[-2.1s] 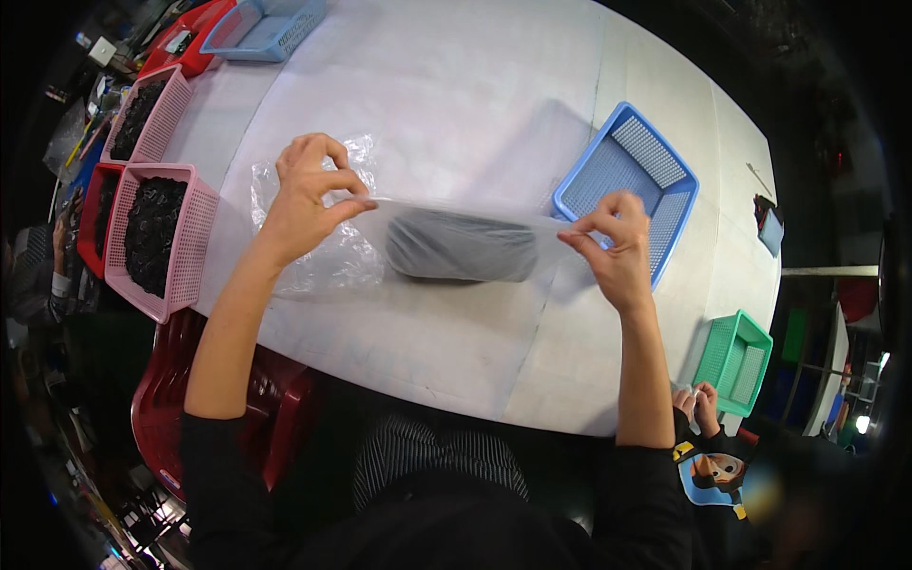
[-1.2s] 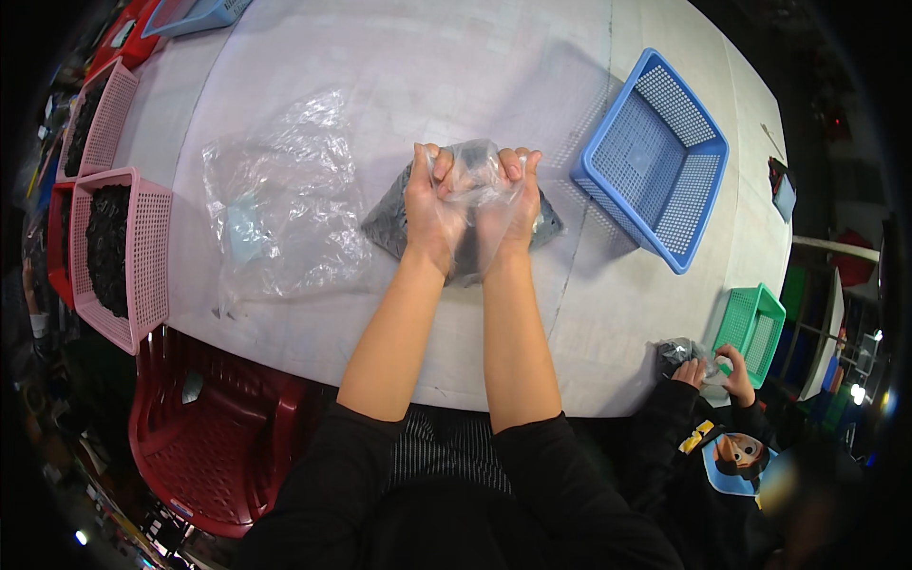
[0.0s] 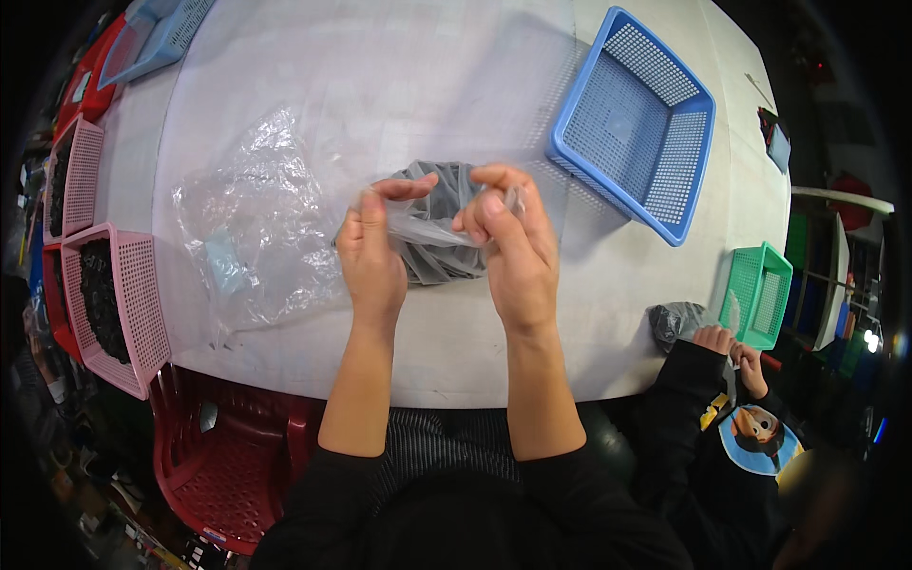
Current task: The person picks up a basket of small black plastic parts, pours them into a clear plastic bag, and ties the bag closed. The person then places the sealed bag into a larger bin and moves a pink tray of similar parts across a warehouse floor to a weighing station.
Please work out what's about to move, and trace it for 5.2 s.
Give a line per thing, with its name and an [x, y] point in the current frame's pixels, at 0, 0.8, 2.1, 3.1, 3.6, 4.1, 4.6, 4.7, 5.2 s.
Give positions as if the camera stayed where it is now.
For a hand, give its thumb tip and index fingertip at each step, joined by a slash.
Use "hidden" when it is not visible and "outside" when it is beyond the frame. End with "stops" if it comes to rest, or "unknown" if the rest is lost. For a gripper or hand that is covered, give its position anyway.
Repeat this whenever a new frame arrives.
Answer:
clear bag of black plastic parts: [442, 228] [399, 225] [456, 231] [467, 257] [427, 244] [444, 263] [409, 265] [410, 269] [408, 359]
left hand: [375, 191]/[406, 183] [318, 237]/[354, 228] [461, 195]/[471, 222] [459, 237]/[440, 249] [485, 297]/[471, 304] [467, 279]/[478, 310] [475, 278]/[463, 269] [486, 288]/[476, 263] [459, 355]/[452, 349]
right hand: [480, 189]/[462, 199] [406, 200]/[476, 190] [464, 245]/[473, 242] [456, 193]/[466, 208] [463, 163]/[483, 178] [474, 150]/[479, 194] [450, 272]/[468, 287] [413, 327]/[424, 305] [486, 348]/[488, 345]

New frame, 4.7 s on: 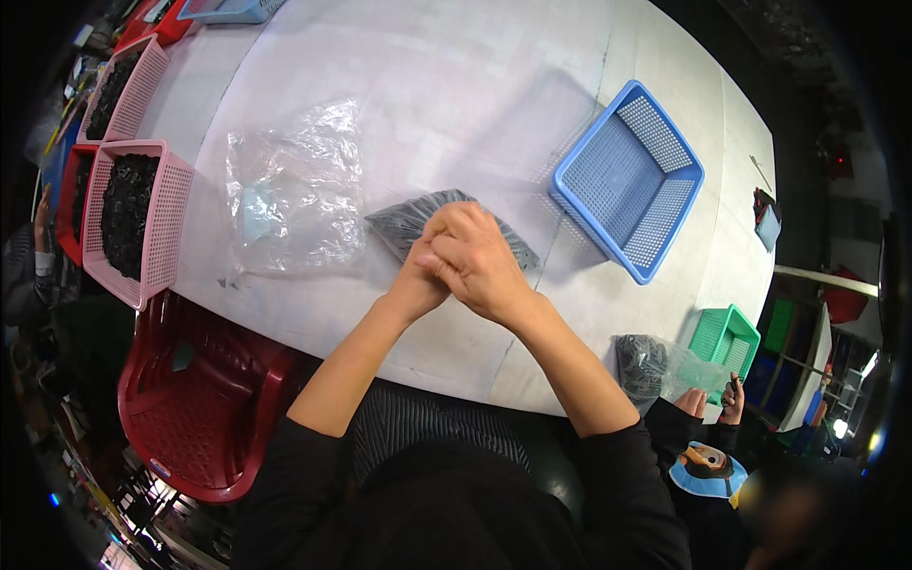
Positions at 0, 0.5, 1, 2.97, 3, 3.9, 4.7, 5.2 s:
clear bag of black plastic parts: [428, 225] [409, 290] [410, 298] [431, 264] [431, 264] [419, 295] [337, 387] [341, 254]
clear plastic bag with blue label: [296, 190] [296, 190] [296, 190] [296, 190] [296, 190] [220, 196] [331, 328] [308, 281]
left hand: [476, 253]/[473, 234] [448, 290]/[443, 289] [465, 316]/[452, 313] [409, 280]/[402, 278] [399, 278]/[393, 274] [163, 301]/[150, 274] [285, 432]/[244, 372] [299, 390]/[255, 314]
right hand: [423, 256]/[432, 248] [468, 287]/[470, 286] [460, 319]/[458, 296] [481, 195]/[492, 185] [486, 189]/[500, 170] [439, 303]/[436, 267] [348, 344]/[335, 289] [362, 221]/[367, 211]

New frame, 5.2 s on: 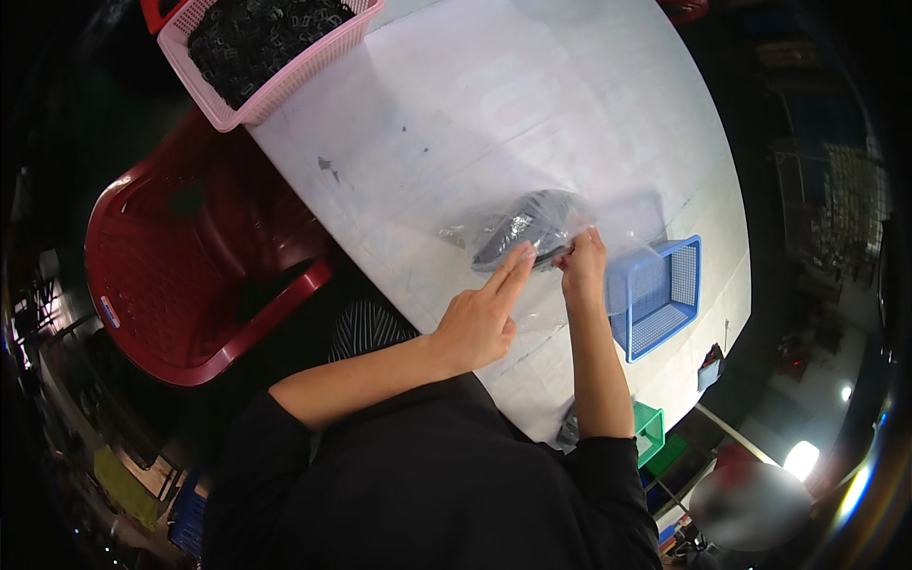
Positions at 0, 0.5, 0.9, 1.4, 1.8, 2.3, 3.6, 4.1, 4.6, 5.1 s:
clear bag of black plastic parts: [530, 231] [521, 208] [566, 223] [567, 256] [570, 241] [552, 193] [582, 206] [566, 199] [564, 190] [565, 201]
clear plastic bag with blue label: [530, 242] [540, 207] [568, 218] [568, 239] [572, 230] [553, 186] [582, 201] [564, 195] [562, 189] [566, 199]
left hand: [499, 320]/[529, 251] [514, 290]/[535, 224] [515, 246]/[536, 183] [514, 164]/[513, 140] [525, 159]/[516, 132] [533, 156]/[537, 126] [519, 128]/[536, 151] [544, 131]/[547, 160] [568, 152]/[566, 160] [578, 177]/[563, 191]
right hand: [572, 227]/[569, 220] [552, 198]/[554, 195] [641, 205]/[664, 185] [655, 258]/[649, 259] [551, 225]/[585, 183] [569, 152]/[579, 148] [643, 206]/[628, 193] [620, 190]/[607, 189] [601, 171]/[587, 172] [587, 167]/[574, 174]

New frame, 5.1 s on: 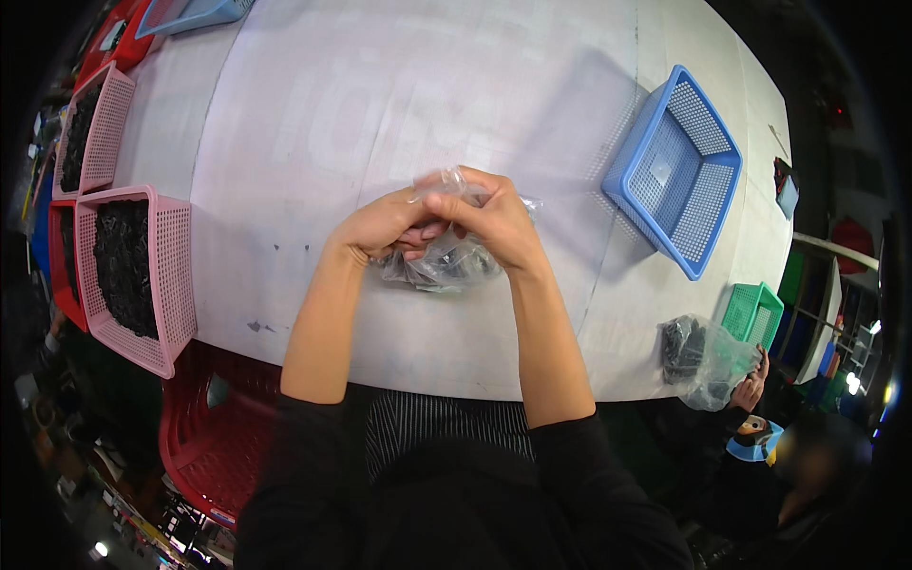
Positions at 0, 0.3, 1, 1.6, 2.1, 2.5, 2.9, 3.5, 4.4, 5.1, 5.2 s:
clear bag of black plastic parts: [445, 252] [444, 234] [450, 231] [439, 246] [467, 246] [466, 243] [472, 239] [469, 245] [464, 248] [435, 238] [421, 247]
clear plastic bag with blue label: [445, 247] [444, 230] [450, 231] [439, 243] [468, 242] [467, 238] [472, 239] [469, 245] [464, 248] [435, 238] [421, 247]
left hand: [448, 190]/[444, 226] [438, 197]/[442, 188] [359, 206]/[384, 213] [379, 199]/[398, 209] [437, 243]/[448, 242] [485, 191]/[478, 218] [481, 233]/[480, 229] [452, 215]/[455, 216] [466, 243]/[442, 243] [431, 271]/[421, 280] [421, 266]/[424, 269]
right hand: [431, 185]/[432, 199] [468, 151]/[464, 156] [555, 236]/[574, 221] [475, 251]/[481, 261] [458, 204]/[455, 199] [488, 212]/[487, 199] [464, 243]/[486, 195] [468, 245]/[479, 220] [460, 201]/[462, 211] [462, 142]/[465, 153] [441, 154]/[437, 171]

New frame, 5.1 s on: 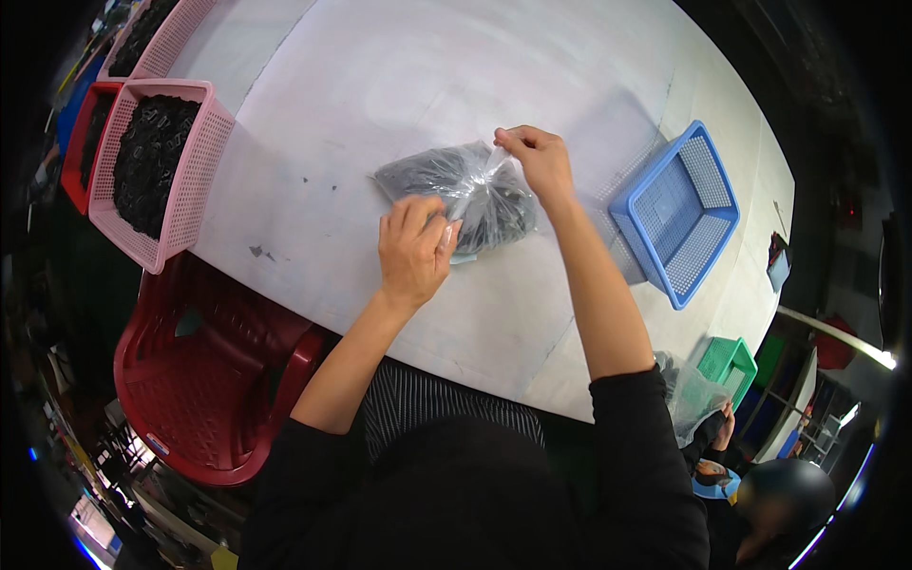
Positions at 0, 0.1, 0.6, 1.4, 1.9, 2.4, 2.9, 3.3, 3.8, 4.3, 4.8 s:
clear bag of black plastic parts: [462, 198] [449, 199] [434, 194] [440, 238] [409, 234] [422, 314] [416, 300] [429, 252] [429, 224] [424, 200] [408, 236]
clear plastic bag with blue label: [462, 198] [449, 199] [436, 196] [440, 238] [409, 234] [422, 314] [416, 300] [429, 252] [429, 225] [424, 202] [408, 236]
left hand: [456, 215]/[443, 227] [451, 206]/[449, 215] [428, 230]/[417, 249] [466, 264]/[461, 258] [414, 223]/[417, 229] [461, 314]/[447, 304] [448, 287]/[445, 291] [432, 252]/[420, 265] [424, 261]/[403, 258] [425, 253]/[415, 255] [355, 240]/[374, 244]
right hand: [501, 130]/[499, 143] [485, 131]/[476, 147] [469, 184]/[485, 211] [442, 274]/[441, 264] [437, 205]/[438, 206] [470, 341]/[479, 300] [471, 278]/[464, 272] [448, 237]/[447, 229] [471, 233]/[478, 228] [454, 212]/[461, 225] [444, 246]/[458, 207]

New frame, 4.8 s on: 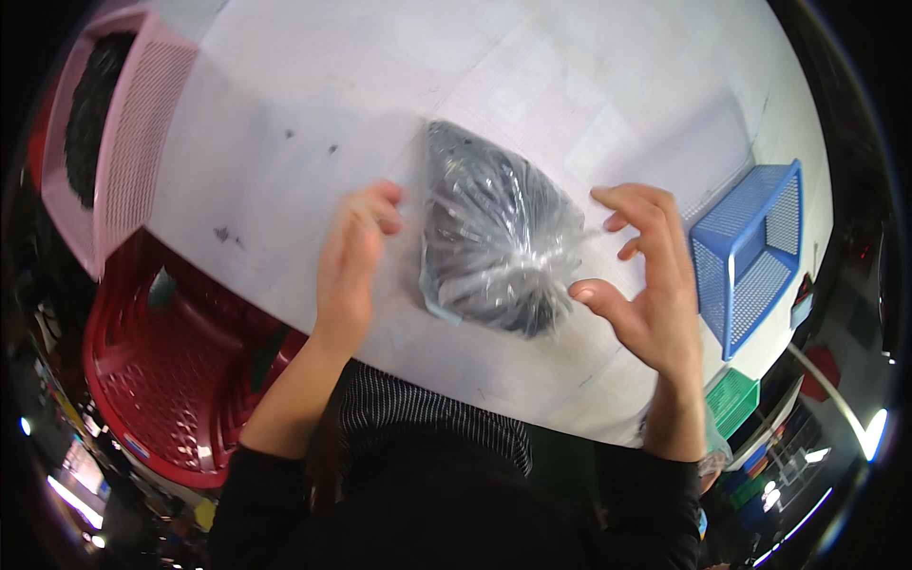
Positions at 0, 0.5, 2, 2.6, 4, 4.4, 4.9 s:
clear bag of black plastic parts: [494, 235] outside hidden hidden hidden hidden hidden
clear plastic bag with blue label: [494, 235] outside hidden hidden hidden hidden hidden
left hand: [376, 223]/[409, 227] outside [39, 389]/[38, 384] unknown
right hand: [572, 277]/[605, 200] outside unknown

